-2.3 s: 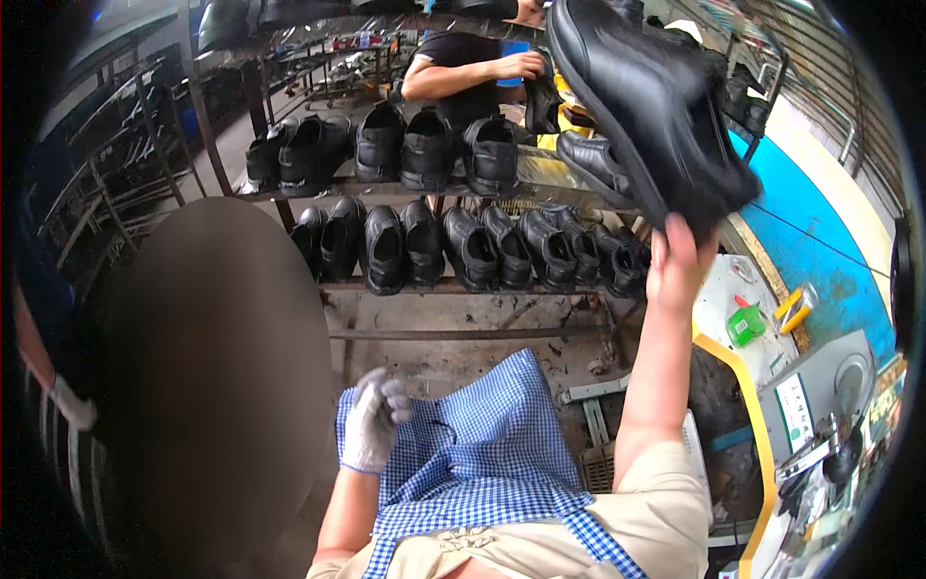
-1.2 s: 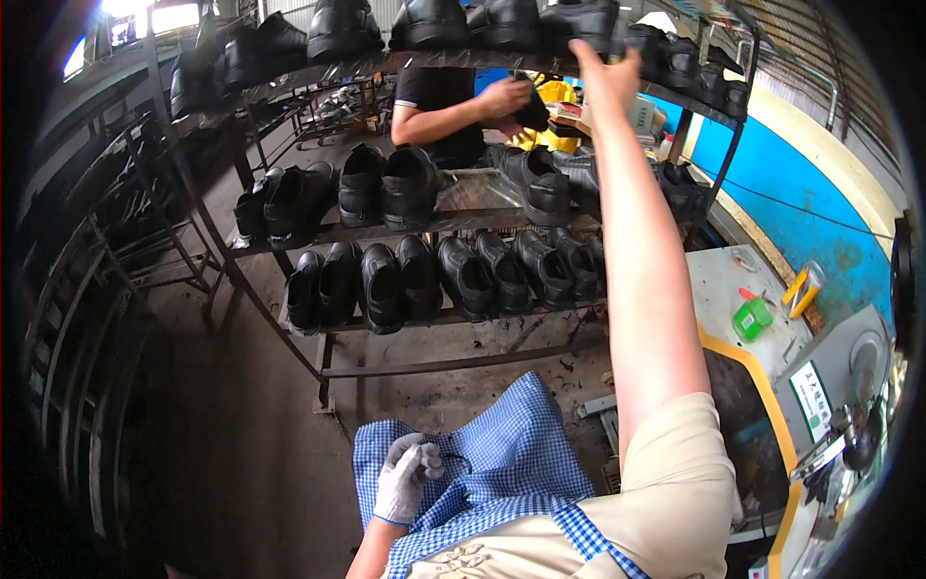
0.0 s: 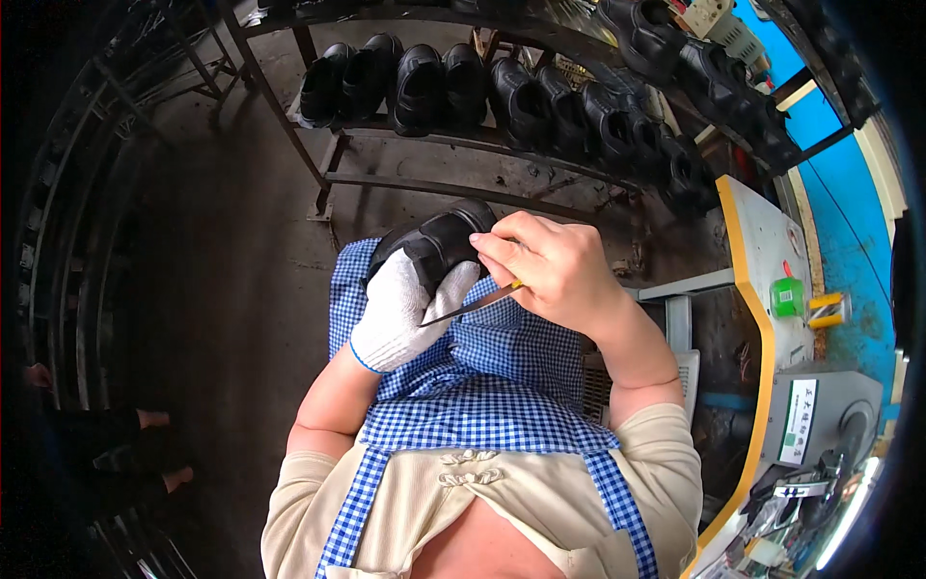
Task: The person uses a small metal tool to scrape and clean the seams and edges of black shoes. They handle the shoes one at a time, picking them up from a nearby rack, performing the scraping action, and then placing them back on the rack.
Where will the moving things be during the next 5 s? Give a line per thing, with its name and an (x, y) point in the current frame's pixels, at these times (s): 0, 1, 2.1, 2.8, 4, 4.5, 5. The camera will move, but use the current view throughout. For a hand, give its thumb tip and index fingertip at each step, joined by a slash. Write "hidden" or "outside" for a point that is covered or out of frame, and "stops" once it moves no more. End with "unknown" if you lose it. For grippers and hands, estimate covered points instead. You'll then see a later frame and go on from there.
small metal scraper with yellow handle: (485, 301) (502, 354) (465, 234) (484, 207) hidden (495, 293) (458, 320)
black leather shoe: (431, 246) (444, 266) (410, 228) (443, 243) (432, 254) (414, 316) (427, 334)
left hand: (473, 273)/(475, 239) (471, 292)/(475, 260) (440, 248)/(433, 226) (451, 261)/(453, 236) (359, 221)/(327, 187) (443, 301)/(424, 232) (476, 319)/(466, 258)
right hand: (496, 259)/(481, 244) (510, 314)/(516, 305) (503, 285)/(476, 235) (474, 251)/(486, 219) (535, 282)/(495, 267) (481, 268)/(465, 255) (505, 293)/(504, 283)

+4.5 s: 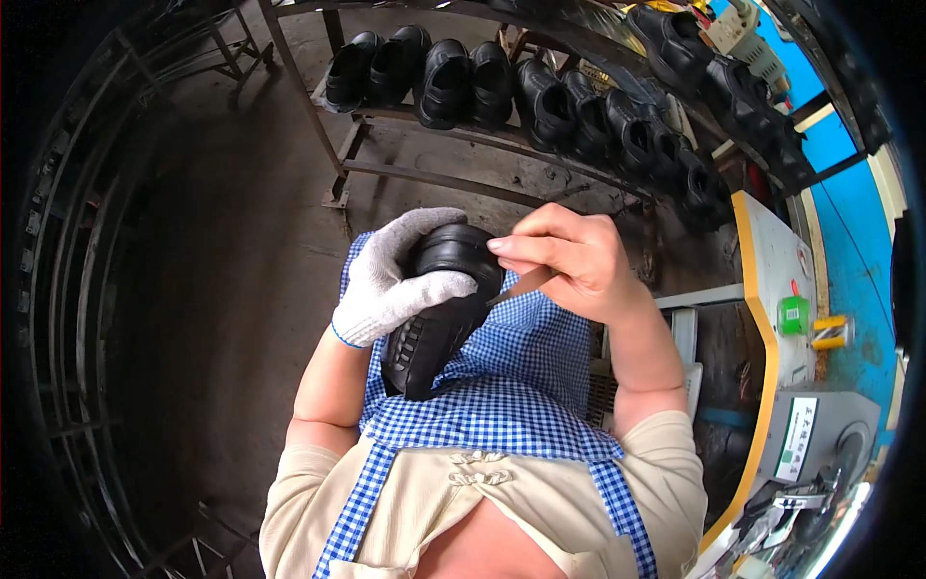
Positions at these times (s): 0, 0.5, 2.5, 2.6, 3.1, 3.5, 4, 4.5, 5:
small metal scraper with yellow handle: (524, 285) (482, 311) hidden hidden hidden (763, 96) (569, 311) (552, 294) (530, 288)
black leather shoe: (438, 304) (448, 324) hidden hidden hidden hidden hidden hidden hidden
black leather shoe: hidden hidden hidden hidden hidden hidden (462, 235) (408, 244) (466, 311)
left hand: (471, 290)/(454, 220) (500, 312)/(492, 251) (455, 266)/(454, 242) (447, 267)/(448, 246) (460, 261)/(460, 247) (464, 273)/(466, 256) (395, 170)/(397, 154) (391, 209)/(366, 158) (495, 303)/(497, 236)
right hand: (510, 260)/(497, 245) (530, 288)/(531, 277) unknown

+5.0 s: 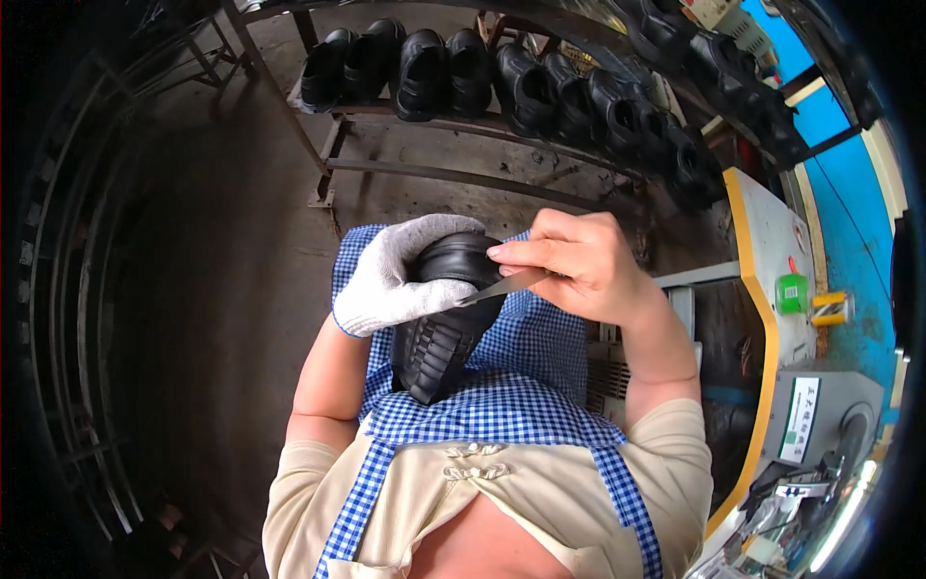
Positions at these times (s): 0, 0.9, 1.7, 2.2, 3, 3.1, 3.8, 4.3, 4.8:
small metal scraper with yellow handle: (509, 284) (537, 302) (533, 329) hidden hidden hidden hidden hidden (879, 342)
black leather shoe: (446, 311) (474, 332) (414, 277) (491, 231) (662, 146) (850, 134) hidden hidden hidden
left hand: (475, 302)/(474, 231) (512, 329)/(518, 272) (320, 202)/(363, 180) (414, 246)/(438, 242) (407, 207)/(419, 179) (423, 220)/(430, 198) (416, 244)/(421, 236) (441, 244)/(443, 235) (451, 254)/(457, 238)
right hand: (515, 274)/(495, 250) (554, 304)/(555, 291) (493, 376)/(505, 283) (527, 264)/(555, 195) (729, 270)/(749, 217) (824, 239)/(852, 234) unknown

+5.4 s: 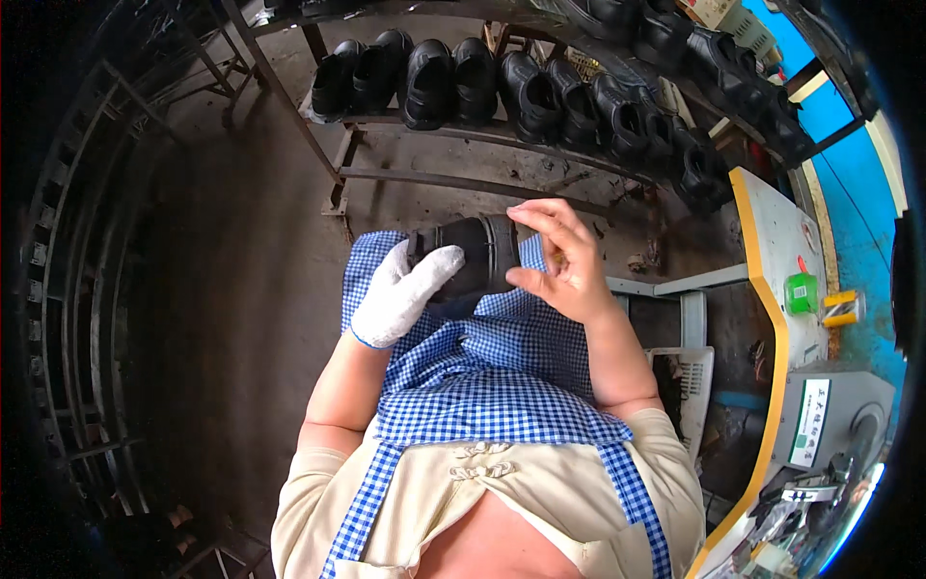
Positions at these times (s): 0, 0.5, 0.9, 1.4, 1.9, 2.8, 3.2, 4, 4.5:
small metal scraper with yellow handle: (691, 315) (490, 293) (512, 294) (497, 237) (509, 237) (540, 213) (542, 237) (545, 291) (502, 339)
black leather shoe: (463, 258) (448, 257) (456, 261) (443, 231) (441, 225) (455, 231) (447, 217) (437, 298) (451, 323)
left hand: (455, 253)/(469, 239) (492, 284)/(495, 255) (485, 288)/(485, 256) (450, 256)/(447, 234) (465, 250)/(455, 227) (486, 267)/(481, 236) (485, 320)/(484, 301) (468, 288)/(455, 215) (503, 321)/(498, 250)
right hand: (500, 284)/(509, 215) (522, 275)/(528, 264) (521, 285)/(530, 266) (528, 271)/(507, 238) (539, 287)/(516, 248) (511, 250)/(518, 211) (539, 251)/(510, 246) (510, 268)/(502, 250) (536, 288)/(536, 280)

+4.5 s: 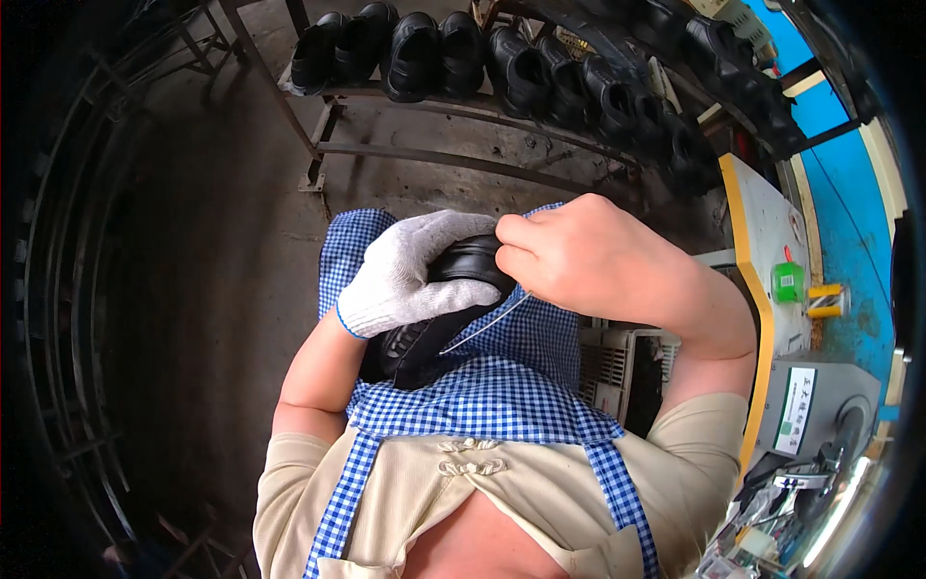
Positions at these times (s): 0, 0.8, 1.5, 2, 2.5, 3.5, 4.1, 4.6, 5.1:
small metal scraper with yellow handle: (492, 321) (547, 254) hidden hidden hidden hidden hidden hidden hidden
black leather shoe: (438, 304) (415, 238) (482, 184) (577, 205) (677, 197) hidden hidden hidden hidden
left hand: (493, 302)/(488, 227) (360, 175)/(360, 137) (368, 164)/(368, 129) (461, 229)/(481, 163) (478, 194)/(525, 168) (455, 206)/(465, 201) (474, 204)/(482, 201) (471, 227)/(477, 223) (497, 189)/(488, 149)
right hand: (529, 268)/(530, 260) (529, 254)/(539, 242) (564, 251)/(602, 204) (625, 247)/(688, 196) (702, 284)/(724, 242) unknown

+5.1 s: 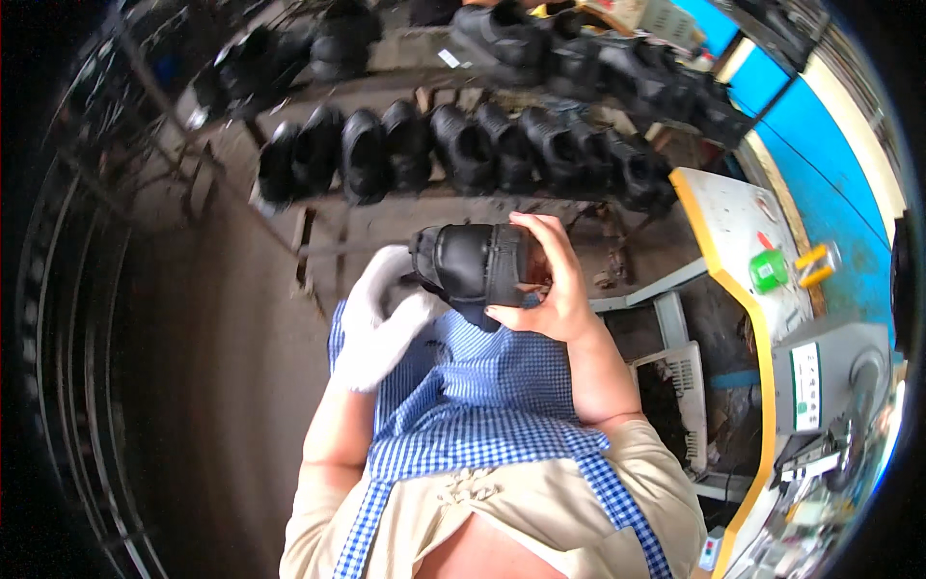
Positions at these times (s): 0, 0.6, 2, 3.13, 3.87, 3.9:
small metal scraper with yellow handle: hidden (474, 339) (505, 349) (497, 295) (446, 289) (446, 289)
black leather shoe: (470, 265) (417, 305) (427, 326) (424, 307) (406, 299) (406, 300)
left hand: (435, 295)/(426, 255) (457, 334)/(447, 299) (458, 352)/(451, 322) (404, 314)/(420, 294) (421, 318)/(418, 296) (422, 318)/(420, 296)
right hand: (493, 311)/(514, 218) (473, 313)/(474, 303) (484, 325)/(484, 319) (478, 306)/(482, 275) (490, 320)/(457, 294) (491, 320)/(457, 294)

